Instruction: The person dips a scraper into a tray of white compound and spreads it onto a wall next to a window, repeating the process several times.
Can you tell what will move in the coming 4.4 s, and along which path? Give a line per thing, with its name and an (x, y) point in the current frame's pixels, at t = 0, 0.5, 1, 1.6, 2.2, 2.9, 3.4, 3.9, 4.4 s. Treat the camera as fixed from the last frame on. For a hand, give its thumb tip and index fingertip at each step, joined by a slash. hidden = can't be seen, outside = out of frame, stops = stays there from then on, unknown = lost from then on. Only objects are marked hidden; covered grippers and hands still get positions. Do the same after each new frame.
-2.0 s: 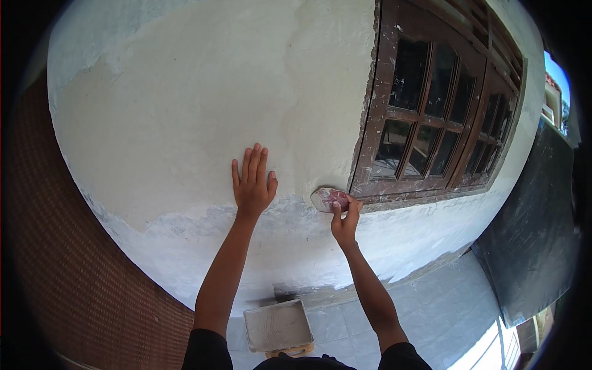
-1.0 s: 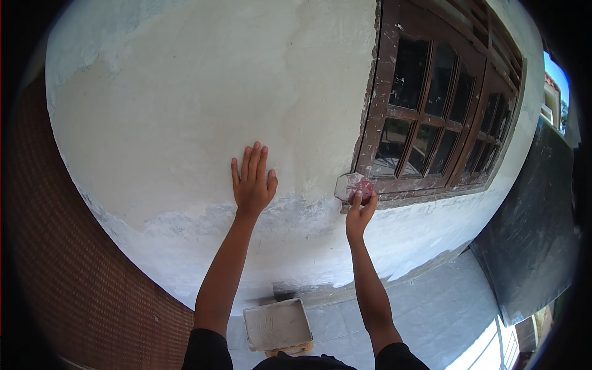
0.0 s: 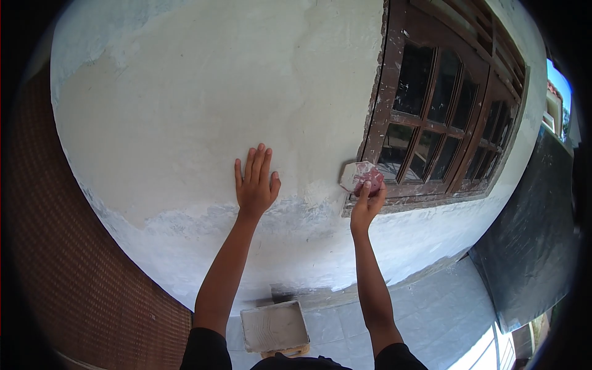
red plaster-stained scraper: (362, 179) (337, 179) (346, 188) (359, 189) (359, 196) (318, 210) (359, 197) (318, 207) (357, 185)
right hand: (358, 183)/(365, 175) (345, 185)/(352, 176) (348, 195)/(355, 187) (358, 194)/(364, 188) (358, 202)/(366, 196) (337, 207)/(344, 199) (363, 202)/(369, 197) (325, 211)/(331, 202) (362, 190)/(368, 185)

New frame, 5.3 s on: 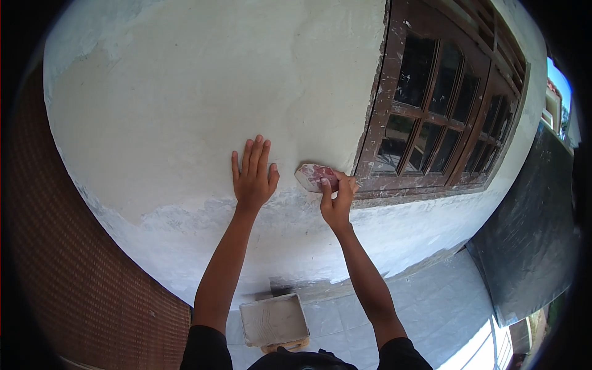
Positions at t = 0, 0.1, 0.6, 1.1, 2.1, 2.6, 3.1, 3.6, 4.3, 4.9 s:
red plaster-stained scraper: (316, 178) (354, 162) (329, 161) (358, 173) (358, 188) (337, 194) (347, 190) (334, 195) (366, 190) (299, 257)
right hand: (327, 181)/(332, 173) (361, 166)/(365, 162) (339, 164)/(346, 155) (365, 177)/(367, 172) (366, 193)/(369, 188) (344, 197)/(350, 189) (353, 194)/(358, 189) (340, 199)/(345, 192) (372, 195)/(373, 189) (308, 255)/(307, 252)

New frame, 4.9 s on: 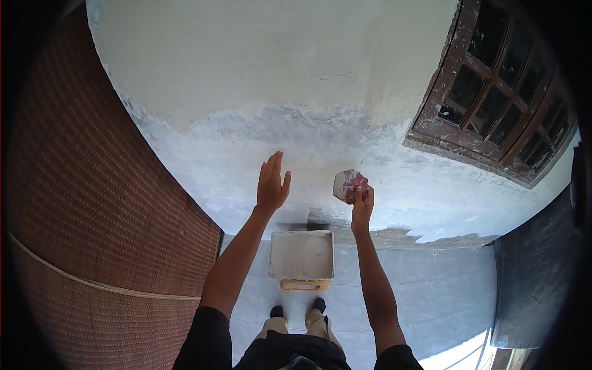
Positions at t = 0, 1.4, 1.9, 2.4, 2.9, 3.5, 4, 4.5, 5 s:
red plaster-stained scraper: (350, 186) (302, 260) (293, 260) (286, 259) (281, 258) (281, 256) (280, 255) (280, 230) (318, 156)
left hand: (287, 173)/(280, 153) (264, 279)/(262, 271) unknown
right hand: (359, 186)/(358, 183) (306, 259)/(309, 256) (297, 259)/(299, 257) (290, 258)/(293, 256) (285, 259)/(287, 256) (285, 256)/(288, 254) (285, 254)/(287, 253) (287, 231)/(286, 229) (328, 166)/(328, 157)

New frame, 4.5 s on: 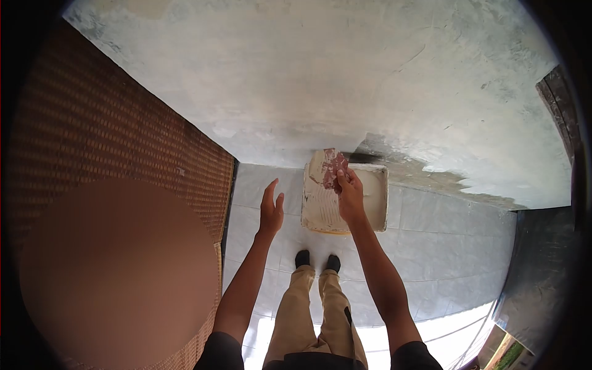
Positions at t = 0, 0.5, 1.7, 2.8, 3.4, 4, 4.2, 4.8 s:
red plaster-stained scraper: (329, 168) (489, 52) (529, 40) (483, 59) hidden hidden (525, 36) hidden
left hand: (280, 195)/(277, 180) (282, 39)/(274, 4) unknown
right hand: (341, 171)/(338, 166) (510, 82)/(497, 62) (530, 72)/(535, 47) (481, 85)/(480, 61) unknown

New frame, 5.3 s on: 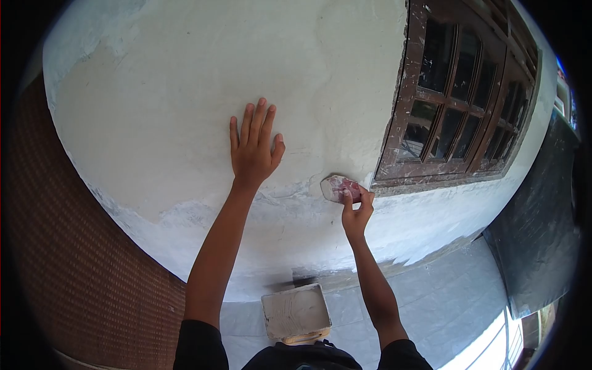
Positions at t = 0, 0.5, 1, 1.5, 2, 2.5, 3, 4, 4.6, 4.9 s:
red plaster-stained scraper: (340, 189) (358, 181) (344, 177) (376, 180) (341, 194) (378, 184) (352, 184) (372, 180) (333, 199) (396, 183)
right hand: (351, 193)/(359, 185) (360, 185)/(367, 177) (355, 181)/(362, 173) (376, 184)/(378, 179) (356, 194)/(360, 187) (379, 187)/(384, 182) (365, 184)/(370, 177) (373, 186)/(379, 181) (347, 198)/(354, 189) (397, 186)/(401, 182)

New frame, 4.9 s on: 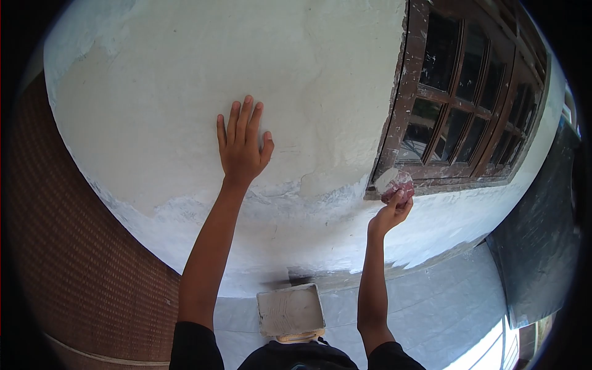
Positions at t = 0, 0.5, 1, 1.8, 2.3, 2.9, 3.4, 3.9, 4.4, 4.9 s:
red plaster-stained scraper: (394, 186) (395, 188) (393, 181) (333, 183) (373, 180) (392, 180) (320, 194) (342, 193) (326, 196) (319, 200)
right hand: (395, 189)/(400, 185) (394, 191)/(397, 187) (393, 187)/(399, 183) (346, 187)/(352, 179) (380, 182)/(384, 175) (398, 183)/(401, 178) (330, 199)/(336, 192) (352, 195)/(357, 189) (339, 196)/(345, 188) (331, 201)/(336, 192)

